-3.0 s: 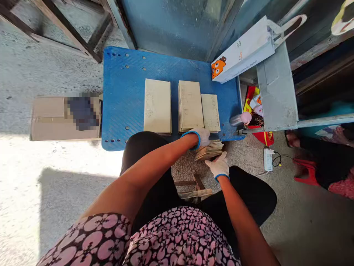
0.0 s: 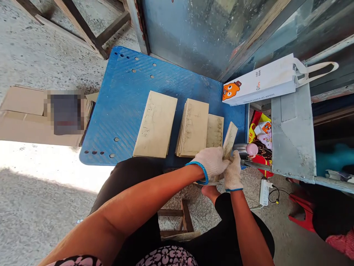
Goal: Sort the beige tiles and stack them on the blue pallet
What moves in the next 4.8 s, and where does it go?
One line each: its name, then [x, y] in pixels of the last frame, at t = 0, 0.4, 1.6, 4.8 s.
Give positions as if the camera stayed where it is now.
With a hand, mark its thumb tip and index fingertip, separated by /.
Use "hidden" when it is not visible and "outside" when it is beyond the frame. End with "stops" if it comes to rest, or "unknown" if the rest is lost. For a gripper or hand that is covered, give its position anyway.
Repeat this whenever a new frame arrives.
small beige tile: [228, 144] [218, 133] [217, 136] hidden
left hand: [227, 162]/[220, 158] [211, 185]/[211, 182] [212, 185]/[212, 177] [212, 191]/[214, 188]
right hand: [219, 158]/[234, 151] [211, 143]/[230, 137] [204, 188]/[227, 182] [207, 138]/[225, 132]

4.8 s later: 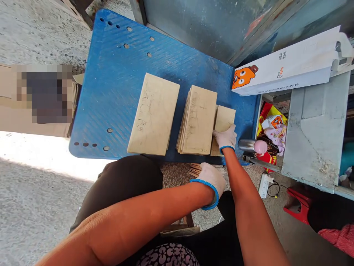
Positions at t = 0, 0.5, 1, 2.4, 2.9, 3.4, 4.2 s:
small beige tile: hidden hidden hidden [234, 187] [241, 162] [232, 133] [224, 128]
right hand: [211, 133]/[232, 126] [215, 130]/[233, 126] [211, 180]/[231, 176] unknown

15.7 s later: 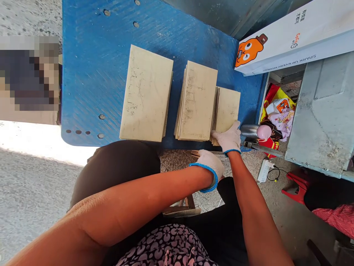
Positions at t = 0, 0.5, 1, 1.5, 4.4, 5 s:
small beige tile: hidden hidden hidden hidden [239, 169] [240, 140]
right hand: [212, 133]/[237, 122] [213, 132]/[238, 122] [210, 164]/[232, 160] [205, 157]/[228, 155] [232, 172]/[259, 167] [214, 159]/[245, 144]

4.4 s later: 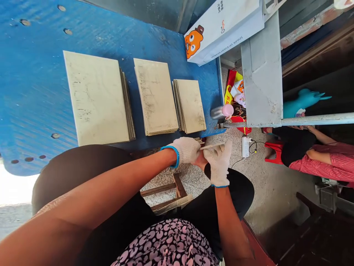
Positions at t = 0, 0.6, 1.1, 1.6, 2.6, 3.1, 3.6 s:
small beige tile: [211, 146] [204, 121] [202, 105] [193, 103] stops
left hand: [199, 153]/[194, 154] [202, 125]/[195, 135] [198, 133]/[192, 131] [186, 152]/[187, 151] unknown
right hand: [205, 150]/[228, 140] [187, 144]/[212, 124] [193, 120]/[211, 106] [184, 113]/[201, 100] [198, 141]/[206, 134] [196, 149]/[203, 143] [196, 159]/[196, 161]

